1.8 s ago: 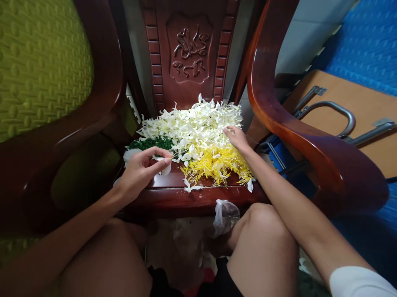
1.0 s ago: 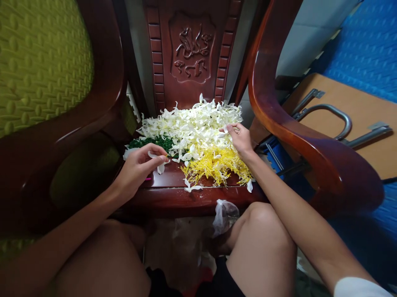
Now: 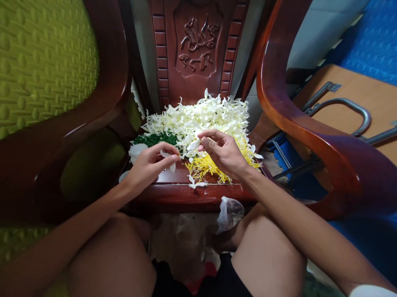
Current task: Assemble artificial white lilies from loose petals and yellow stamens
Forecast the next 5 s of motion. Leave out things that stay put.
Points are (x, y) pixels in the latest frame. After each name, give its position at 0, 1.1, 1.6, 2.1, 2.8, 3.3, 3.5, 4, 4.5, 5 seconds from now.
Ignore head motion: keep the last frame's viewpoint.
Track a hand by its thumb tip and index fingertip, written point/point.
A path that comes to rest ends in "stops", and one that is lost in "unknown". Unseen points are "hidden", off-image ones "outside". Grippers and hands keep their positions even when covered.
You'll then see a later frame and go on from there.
white artificial lily on a thin stem: (170, 159) (170, 154) (173, 158) (173, 158) (171, 159) (169, 164) (168, 164) (173, 169) (173, 166) (179, 160)
small white petal piece: (195, 144) (180, 158) (178, 156) hidden hidden hidden hidden hidden hidden hidden
left hand: (182, 156)/(178, 157) (174, 162)/(173, 152) (172, 163)/(167, 153) (165, 162)/(161, 153) (165, 161)/(164, 157) (162, 160)/(156, 144) (166, 157)/(159, 143) (167, 166)/(164, 153) (171, 160)/(166, 147) (175, 156)/(176, 152)
right hand: (201, 139)/(200, 136) (191, 156)/(192, 150) (184, 160)/(186, 147) (183, 156)/(183, 154) (179, 163)/(184, 160) (182, 180)/(183, 157) (190, 169)/(193, 151) (179, 176)/(185, 174) (192, 171)/(191, 157) (187, 163)/(187, 160)

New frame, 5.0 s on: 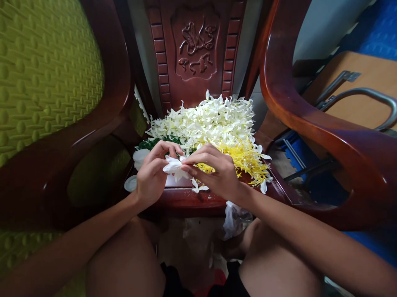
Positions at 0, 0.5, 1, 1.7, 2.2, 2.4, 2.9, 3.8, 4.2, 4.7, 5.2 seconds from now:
white artificial lily on a thin stem: (175, 167) (179, 164) (179, 165) (179, 164) (182, 162) (184, 158) (184, 157) (183, 159) (166, 150) (154, 153) (153, 158)
left hand: (171, 163)/(172, 159) (177, 152)/(176, 161) (177, 152)/(181, 165) (173, 142)/(180, 161) (176, 143)/(183, 161) (174, 148)/(185, 159) (196, 169)/(194, 165) (188, 166)/(188, 166) (167, 153)/(167, 156) (155, 155)/(154, 159) (158, 160)/(157, 164)
right hand: (183, 170)/(182, 167) (188, 167)/(186, 164) (185, 172)/(187, 164) (189, 170)/(191, 156) (188, 164)/(187, 161) (191, 158)/(191, 156) (193, 159)/(192, 157) (195, 171)/(193, 160) (226, 128)/(221, 125) (223, 131)/(222, 129) (216, 130)/(217, 132)

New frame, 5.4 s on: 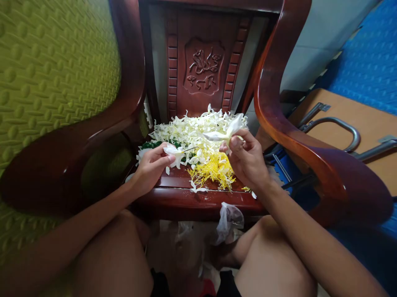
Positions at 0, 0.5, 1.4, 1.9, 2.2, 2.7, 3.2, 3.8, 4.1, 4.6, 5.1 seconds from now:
white artificial lily on a thin stem: (173, 153) (181, 157) (183, 157) (185, 162) (185, 165) (184, 165) (178, 163) (185, 172) (197, 158) (177, 150) (150, 136)
white lily petal piece: (226, 132) (200, 159) (188, 156) hidden hidden hidden hidden hidden hidden hidden hidden
left hand: (177, 156)/(176, 158) (184, 159)/(182, 162) (178, 152)/(185, 153) (181, 151)/(187, 161) (186, 151)/(187, 162) (186, 150)/(186, 162) (171, 138)/(179, 155) (186, 148)/(192, 166) (193, 156)/(191, 166) (172, 156)/(172, 161) (155, 141)/(154, 149)
right hand: (230, 141)/(232, 137) (208, 155)/(213, 152) (196, 160)/(201, 153) (194, 166)/(194, 163) (195, 169)/(193, 168) (190, 172)/(189, 168) (216, 158)/(208, 153) (191, 178)/(192, 174) (205, 157)/(206, 155) (192, 158)/(192, 143) (179, 147)/(174, 148)

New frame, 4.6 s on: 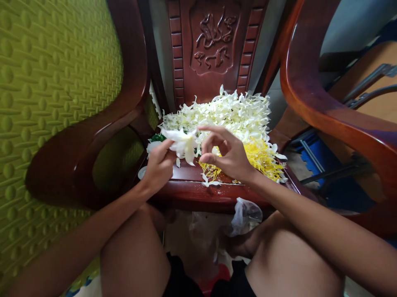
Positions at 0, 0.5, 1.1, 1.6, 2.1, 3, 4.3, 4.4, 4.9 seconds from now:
white artificial lily on a thin stem: (182, 143) (153, 128) (153, 134) (165, 134) (164, 130) (173, 140) (176, 142) (176, 142) (172, 151)
small green plastic calyx: hidden hidden hidden (188, 138) (188, 127) (209, 105) (183, 137) (182, 138) (179, 149)
left hand: (178, 151)/(178, 156) (158, 134)/(158, 143) (156, 138)/(157, 146) (166, 139)/(167, 145) (167, 133)/(166, 143) (170, 148)/(172, 150) (173, 150)/(173, 154) (174, 150)/(175, 152) (167, 156)/(170, 162)
right hand: (199, 153)/(199, 135) (188, 138)/(183, 139) (190, 143)/(191, 140) (186, 141)/(187, 139) (188, 128)/(187, 129) (208, 111)/(219, 102) (183, 143)/(182, 139) (182, 144)/(182, 140) (177, 153)/(181, 154)

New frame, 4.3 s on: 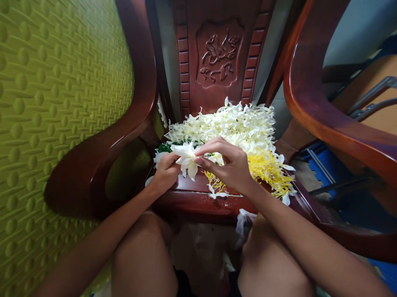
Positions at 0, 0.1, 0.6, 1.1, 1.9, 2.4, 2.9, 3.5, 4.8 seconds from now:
white artificial lily on a thin stem: (187, 158) (187, 158) (184, 167) (184, 148) (171, 135) (170, 141) (174, 142) (176, 142) (182, 150)
small green plastic calyx: (195, 155) (194, 156) (191, 165) hidden hidden hidden hidden hidden hidden
white lily petal piece: hidden hidden hidden hidden (203, 136) (199, 149) (192, 157) (192, 156) (195, 157)
left hand: (183, 164)/(183, 168) (184, 164)/(185, 166) (178, 171)/(181, 176) (182, 154)/(182, 158) (177, 139)/(178, 146) (184, 142)/(179, 148) (190, 142)/(189, 151) (189, 146)/(185, 151) (197, 155)/(191, 159)
right hand: (195, 161)/(194, 157) (194, 161)/(195, 158) (189, 170)/(193, 170) (228, 129)/(217, 123) (207, 135)/(215, 143) (202, 146)/(208, 153) (193, 153)/(199, 158) (193, 154)/(195, 156) (195, 151)/(200, 154)

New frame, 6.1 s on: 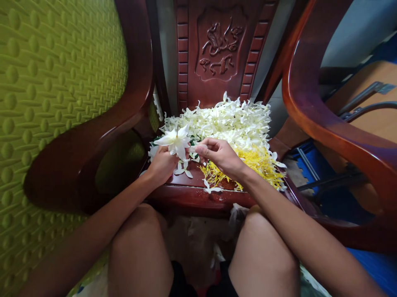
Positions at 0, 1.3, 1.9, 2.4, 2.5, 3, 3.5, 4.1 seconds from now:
white artificial lily on a thin stem: (175, 141) (176, 142) (168, 142) (173, 155) (171, 155) (177, 151) (186, 151) (187, 154)
white lily petal piece: (192, 152) (195, 151) (191, 157) (192, 155) (197, 142) (206, 134) (216, 120) (196, 148)
left hand: (188, 148)/(188, 147) (187, 151)/(189, 151) (181, 152)/(178, 157) (177, 166)/(172, 169) (177, 167)/(172, 168) (185, 155)/(172, 165) (189, 155)/(186, 159) (188, 161)/(186, 163)
right hand: (194, 147)/(197, 152) (194, 154)/(195, 145) (194, 161)/(189, 156) (190, 158)/(187, 162) (194, 148)/(191, 150) (205, 133)/(209, 136) (221, 126)/(228, 125) (204, 147)/(210, 141)

